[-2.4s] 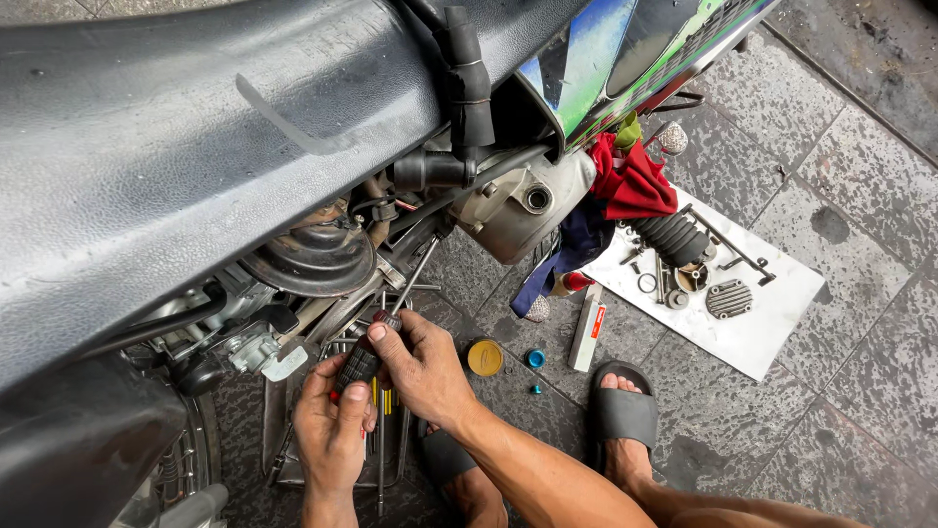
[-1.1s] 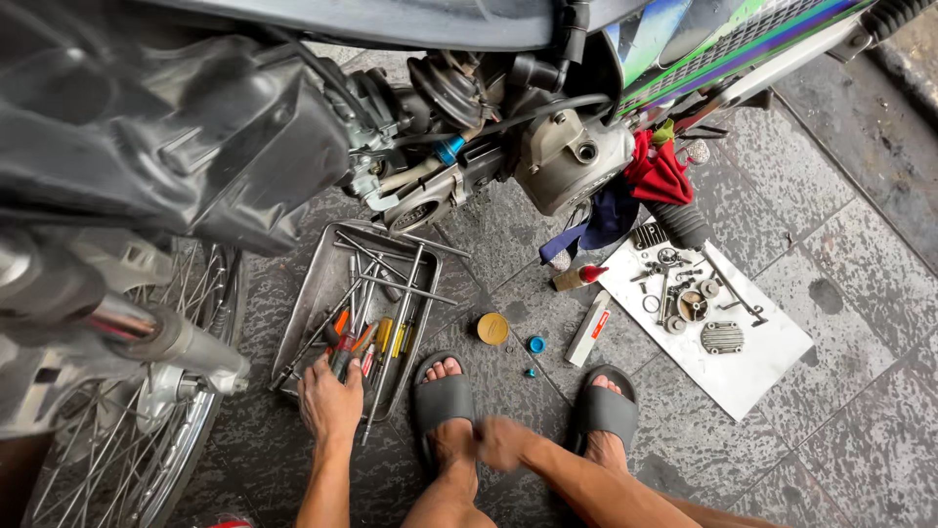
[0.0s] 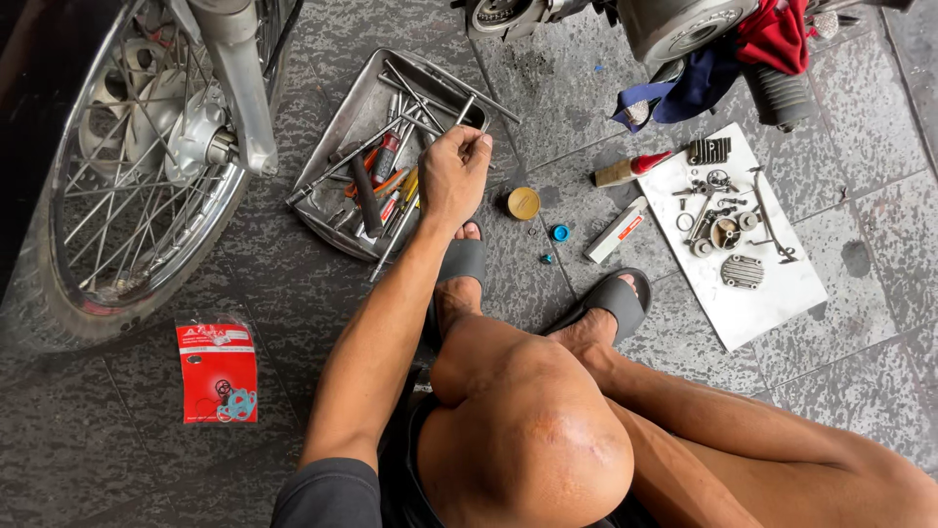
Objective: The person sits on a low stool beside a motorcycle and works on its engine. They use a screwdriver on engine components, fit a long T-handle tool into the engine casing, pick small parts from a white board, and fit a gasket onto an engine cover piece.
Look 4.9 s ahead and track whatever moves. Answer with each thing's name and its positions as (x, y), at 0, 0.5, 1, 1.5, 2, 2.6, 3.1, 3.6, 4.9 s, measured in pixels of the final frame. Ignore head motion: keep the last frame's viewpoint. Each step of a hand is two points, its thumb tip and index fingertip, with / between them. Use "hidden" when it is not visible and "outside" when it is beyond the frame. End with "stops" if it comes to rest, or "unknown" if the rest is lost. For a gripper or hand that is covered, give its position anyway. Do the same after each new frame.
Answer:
left hand: (487, 137)/(484, 142) (500, 156)/(497, 162) (479, 179)/(478, 186) (473, 113)/(473, 120) outside (481, 22)/(459, 3) outside unknown
right hand: (494, 419)/(500, 413) (504, 393)/(511, 381) (504, 386)/(513, 368) (553, 381)/(560, 355) outside (918, 377)/(927, 361) (919, 388)/(924, 375) (898, 395)/(907, 380) (904, 390)/(915, 378)

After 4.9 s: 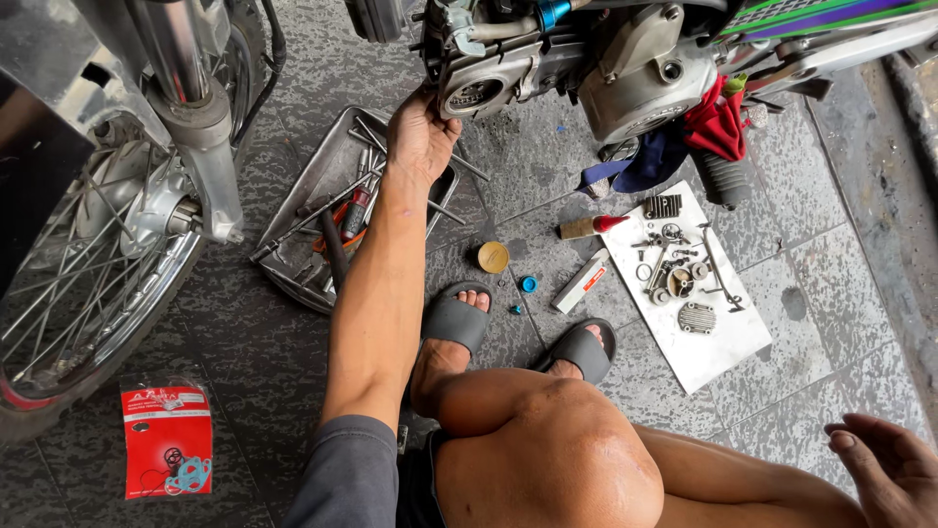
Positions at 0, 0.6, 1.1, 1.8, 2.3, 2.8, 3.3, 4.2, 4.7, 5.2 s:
left hand: (432, 78)/(439, 76) (435, 79)/(440, 74) (435, 82)/(440, 75) (433, 81)/(437, 76) (431, 83)/(435, 77) (431, 83)/(435, 78) (436, 82)/(438, 79) (448, 262)/(450, 260) (583, 215)/(576, 205) (573, 231)/(570, 231)
right hand: (842, 437)/(850, 424) (838, 437)/(849, 422) (833, 436)/(846, 423) (831, 439)/(844, 426) (830, 437)/(845, 426) (830, 438)/(846, 427) (835, 433)/(842, 421) (650, 263)/(651, 261) (618, 232)/(628, 220) (619, 237)/(633, 209)

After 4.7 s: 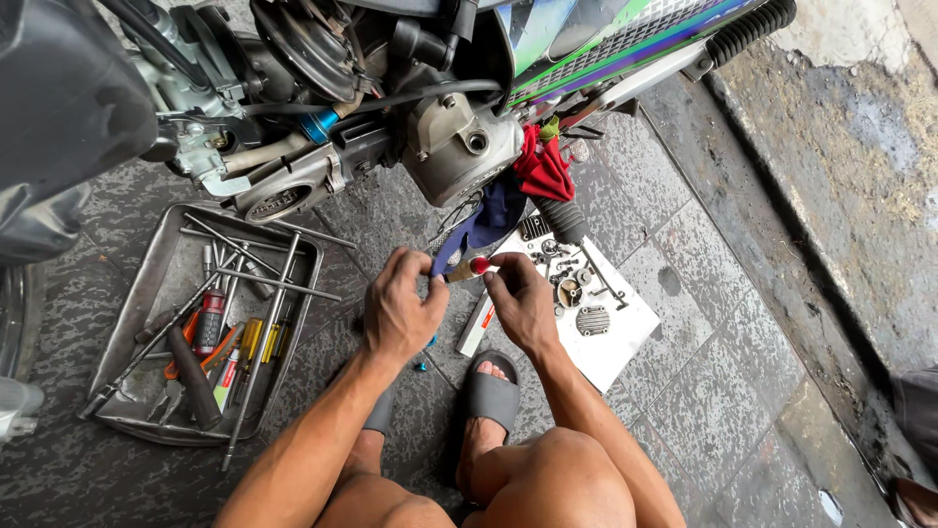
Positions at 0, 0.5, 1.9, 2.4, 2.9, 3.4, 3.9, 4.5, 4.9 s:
finned metal engine cover: (592, 320) (592, 320) (592, 320) (592, 320) (592, 320) (592, 320) (592, 320) (611, 363) (622, 370)
thin blue-green gasket: hidden hidden (453, 255) (453, 311) (442, 372) (519, 356) (588, 410) (696, 420) (722, 314)
left hand: (443, 275)/(434, 267) (444, 285)/(442, 284) (423, 257)/(425, 264) (421, 305)/(425, 308) (423, 352)/(424, 357) (417, 361)/(412, 365) (539, 380)/(536, 362) (605, 348)/(621, 351) (599, 345)/(645, 342)
right hand: (486, 276)/(494, 261) (489, 282)/(496, 249) (486, 249)/(486, 247) (483, 301)/(483, 301) (466, 362)/(462, 360) (536, 362)/(533, 364) (601, 421)/(600, 422) (700, 438)/(701, 439) (730, 343)/(734, 342)

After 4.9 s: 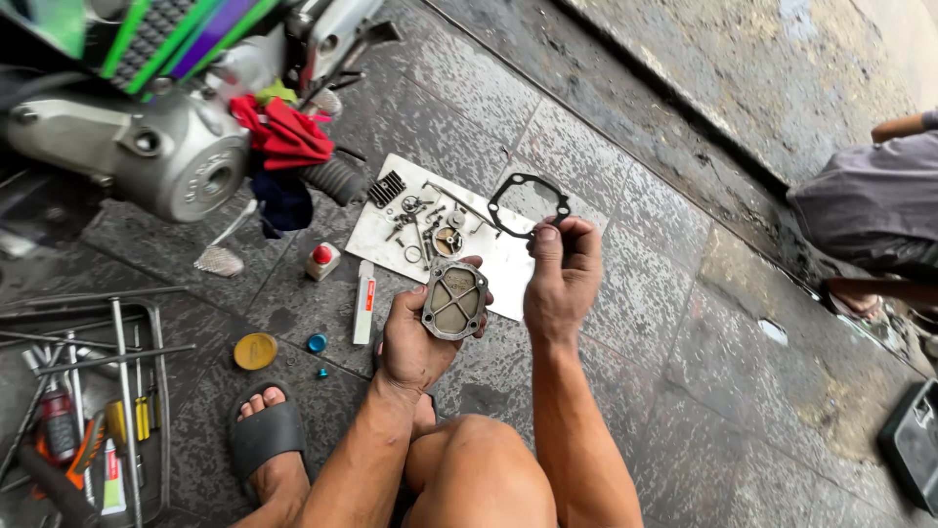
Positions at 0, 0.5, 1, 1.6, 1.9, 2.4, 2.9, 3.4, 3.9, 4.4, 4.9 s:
finned metal engine cover: (454, 301) (442, 360) (262, 386) (262, 397) (270, 406) (278, 408) (286, 412) (273, 423) (275, 422) (275, 426) (293, 427)
thin blue-green gasket: (528, 205) (344, 217) (271, 402) (244, 416) (256, 420) (265, 420) (273, 424) (260, 435) (262, 437) (258, 443) (269, 449)
left hand: (425, 285)/(478, 262) (381, 345)/(444, 287) (147, 431)/(221, 320) (135, 431)/(233, 323) (170, 413)/(268, 323) (179, 416)/(289, 329) (191, 417)/(295, 328) (159, 454)/(294, 347) (166, 449)/(287, 342) (144, 463)/(282, 358) (174, 458)/(310, 352)
right hand: (544, 232)/(549, 229) (428, 221)/(435, 205) (311, 383)/(319, 370) (294, 439)/(289, 363) (303, 490)/(182, 375) (304, 479)/(191, 381) (300, 494)/(201, 386) (299, 501)/(207, 389) (305, 497)/(216, 390) (287, 508)/(223, 382) (285, 413)/(252, 379)

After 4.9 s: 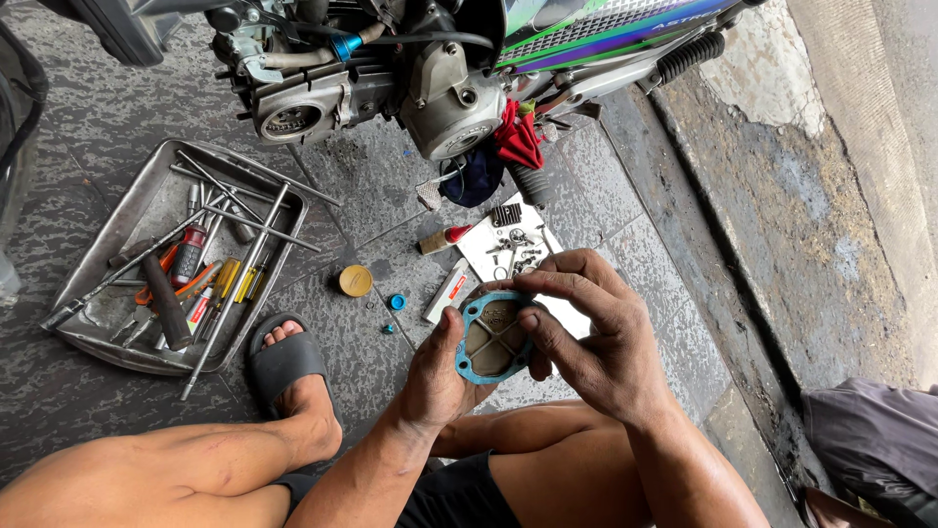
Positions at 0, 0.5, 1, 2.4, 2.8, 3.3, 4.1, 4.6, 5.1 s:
left hand: (441, 308)/(530, 291) (445, 306)/(528, 297) (442, 300)/(523, 291) (455, 291)/(551, 301) (455, 295)/(537, 301) (442, 300)/(519, 290) (442, 310)/(532, 301) stops
right hand: (529, 316)/(522, 283) (517, 318)/(514, 288) (518, 312)/(516, 286) (547, 320)/(532, 305) (513, 350)/(514, 282) (495, 391)/(503, 280) (503, 412)/(521, 286) (548, 343)/(535, 318) (535, 366)/(539, 314)

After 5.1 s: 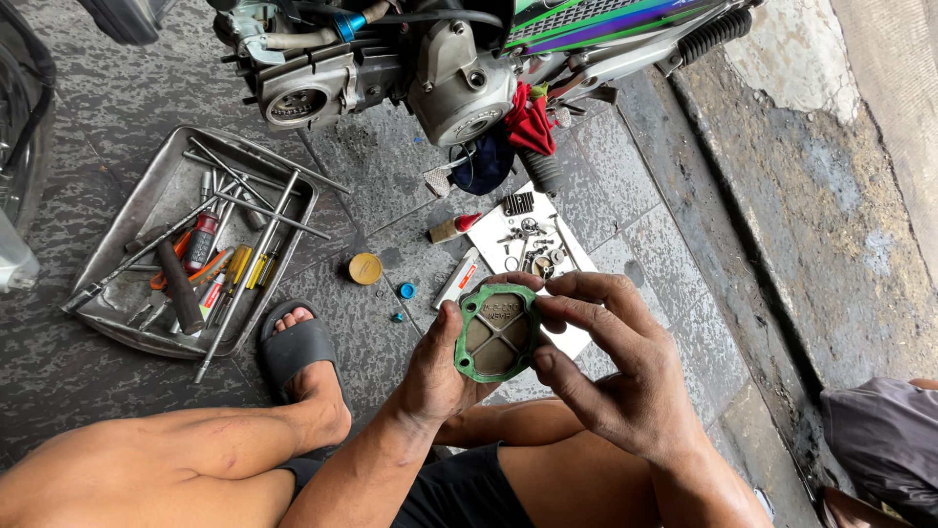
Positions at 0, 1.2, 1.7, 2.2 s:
thin blue-green gasket: (497, 333) (578, 381) (501, 337) (504, 336)
left hand: (438, 300)/(537, 285) (425, 283)/(529, 272) (455, 297)/(546, 289) (466, 306)/(546, 306)
right hand: (540, 357)/(544, 304) (581, 378)/(586, 363) (537, 316)/(545, 294) (532, 314)/(534, 280)

